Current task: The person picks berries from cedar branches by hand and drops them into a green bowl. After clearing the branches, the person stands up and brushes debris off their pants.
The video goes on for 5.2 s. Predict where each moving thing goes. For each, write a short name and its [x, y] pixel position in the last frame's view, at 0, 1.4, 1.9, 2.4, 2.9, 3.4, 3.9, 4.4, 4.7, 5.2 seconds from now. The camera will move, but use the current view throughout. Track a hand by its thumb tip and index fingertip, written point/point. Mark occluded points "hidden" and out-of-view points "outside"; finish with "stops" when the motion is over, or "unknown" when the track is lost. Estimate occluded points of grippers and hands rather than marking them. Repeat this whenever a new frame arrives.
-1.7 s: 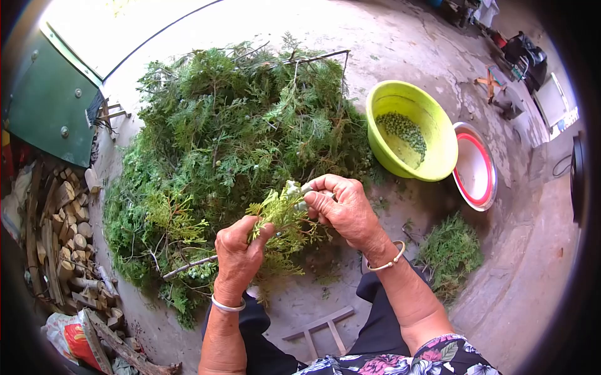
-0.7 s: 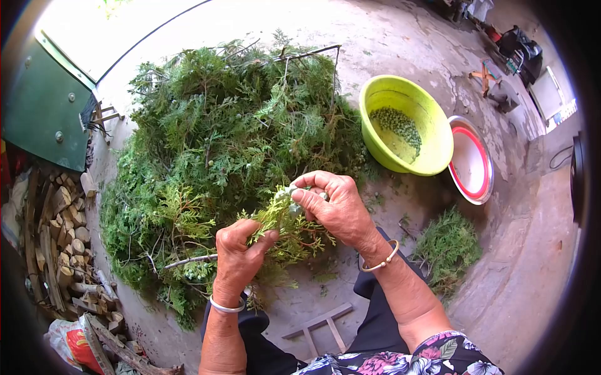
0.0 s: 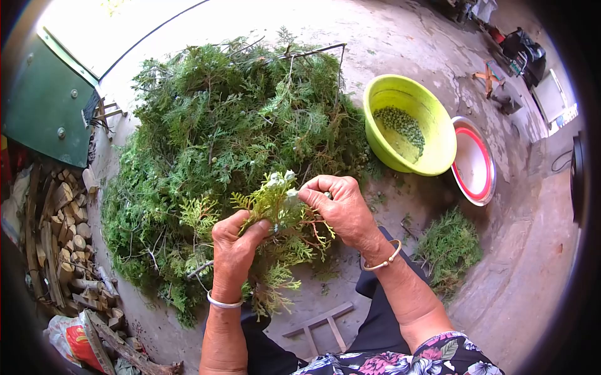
yellow-green cedar branch: [268, 236] [271, 242] [268, 238] [278, 240] [277, 233] [288, 225] [278, 232] [262, 232] [249, 227] [261, 239]
handful of cedar berries: hidden [319, 200] [336, 200] [325, 197] [348, 194] [425, 141] hidden hidden hidden hidden
left hand: [268, 225]/[267, 226] [278, 223]/[281, 216] [277, 238]/[279, 222] [283, 235]/[285, 223] [270, 230]/[273, 222] [275, 220]/[277, 222] [275, 222]/[275, 217] [261, 222]/[247, 201] [269, 232]/[251, 205] [274, 234]/[268, 223]
right hand: [301, 192]/[302, 199] [290, 204]/[297, 192] [328, 164]/[319, 187] [297, 206]/[302, 206] [344, 176]/[339, 175] [466, 153]/[436, 155] [310, 222]/[309, 187] [286, 223]/[281, 215] [286, 218]/[282, 207] [287, 225]/[281, 206]

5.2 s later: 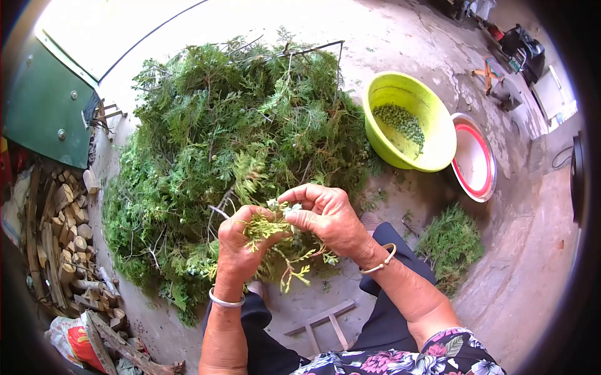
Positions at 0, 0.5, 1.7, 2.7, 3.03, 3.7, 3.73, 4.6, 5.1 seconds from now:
yellow-green cedar branch: [261, 234] [265, 236] [273, 244] [277, 254] [278, 259] [273, 244] [274, 244] [242, 237] [250, 165]
handful of cedar berries: hidden hidden hidden hidden [323, 208] [341, 204] [342, 204] hidden hidden
left hand: [274, 229]/[268, 218] [277, 227]/[274, 221] [279, 229]/[275, 221] [284, 242]/[266, 224] [279, 243]/[274, 231] [257, 228]/[254, 215] [257, 228]/[254, 215] [181, 204]/[189, 208] [152, 228]/[173, 184]
right hand: [287, 220]/[281, 201] [281, 228]/[282, 205] [287, 219]/[281, 215] [288, 221]/[292, 229] [327, 188]/[309, 196] [342, 170]/[330, 191] [343, 170]/[332, 191] [312, 232]/[300, 199] [264, 205]/[264, 210]

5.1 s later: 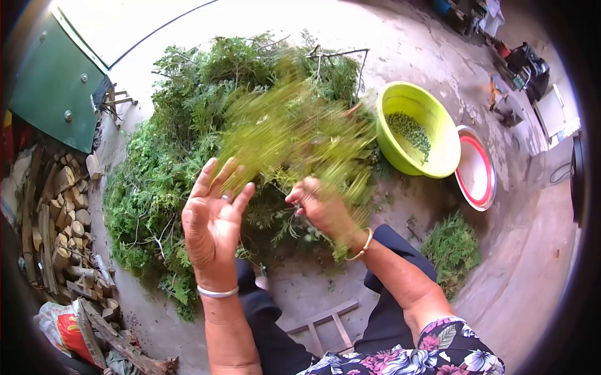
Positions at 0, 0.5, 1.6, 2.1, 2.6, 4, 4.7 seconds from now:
yellow-green cedar branch: [291, 150] [349, 146] [370, 144] [474, 234] [460, 239] stops
green cedar sprig with berries: hidden hidden hidden hidden [376, 190] [300, 139] [323, 146]
left hand: [194, 200]/[214, 161] [292, 211]/[296, 207] [323, 210]/[326, 209] [320, 218]/[316, 218] [337, 230]/[328, 223] [327, 219]/[309, 177] [328, 180]/[327, 170]
right hand: [295, 192]/[294, 197] [362, 142]/[345, 148] [382, 162]/[378, 161] [482, 230]/[482, 239] [404, 182]/[398, 186] [359, 178]/[351, 183] [346, 192]/[340, 181]

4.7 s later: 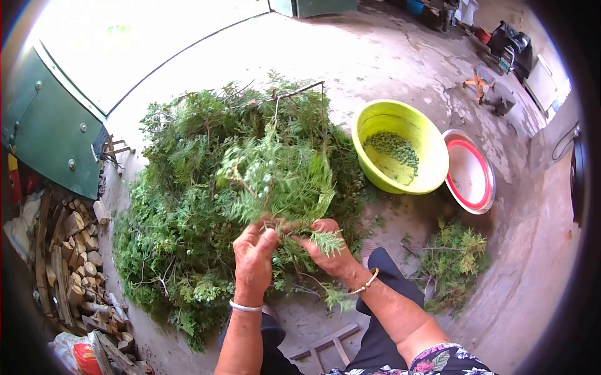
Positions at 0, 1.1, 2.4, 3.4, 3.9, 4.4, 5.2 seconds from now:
green cedar sprig with berries: [280, 192] [286, 215] [282, 218] [291, 232] [274, 229] [300, 245] hidden
left hand: [273, 229]/[278, 218] [273, 233]/[276, 238] [273, 236]/[273, 241] [274, 247]/[273, 247] [254, 236]/[257, 239] [235, 306]/[219, 288] outside
right hand: [294, 237]/[286, 228] [305, 214]/[307, 219] [303, 225]/[300, 219] [285, 250]/[284, 246] [313, 233]/[308, 234] [433, 151]/[432, 146] outside

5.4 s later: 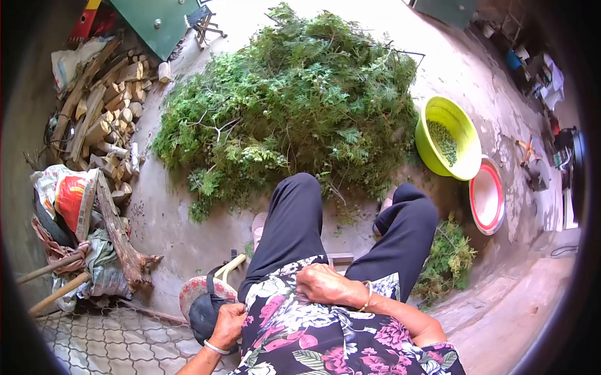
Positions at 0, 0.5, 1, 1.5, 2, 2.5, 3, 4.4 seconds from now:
left hand: [254, 313]/[251, 321] [265, 321]/[264, 316] [267, 332]/[267, 323] [268, 317]/[258, 322] [255, 317]/[259, 313] [259, 327]/[256, 326] [263, 333]/[264, 328] [252, 324]/[246, 322]
right hand: [298, 287]/[302, 282] [319, 341]/[321, 338] [332, 352]/[333, 350] [315, 350]/[321, 350] [300, 338]/[308, 341] [282, 317]/[279, 308] [268, 310]/[270, 307] [268, 299]/[276, 303]

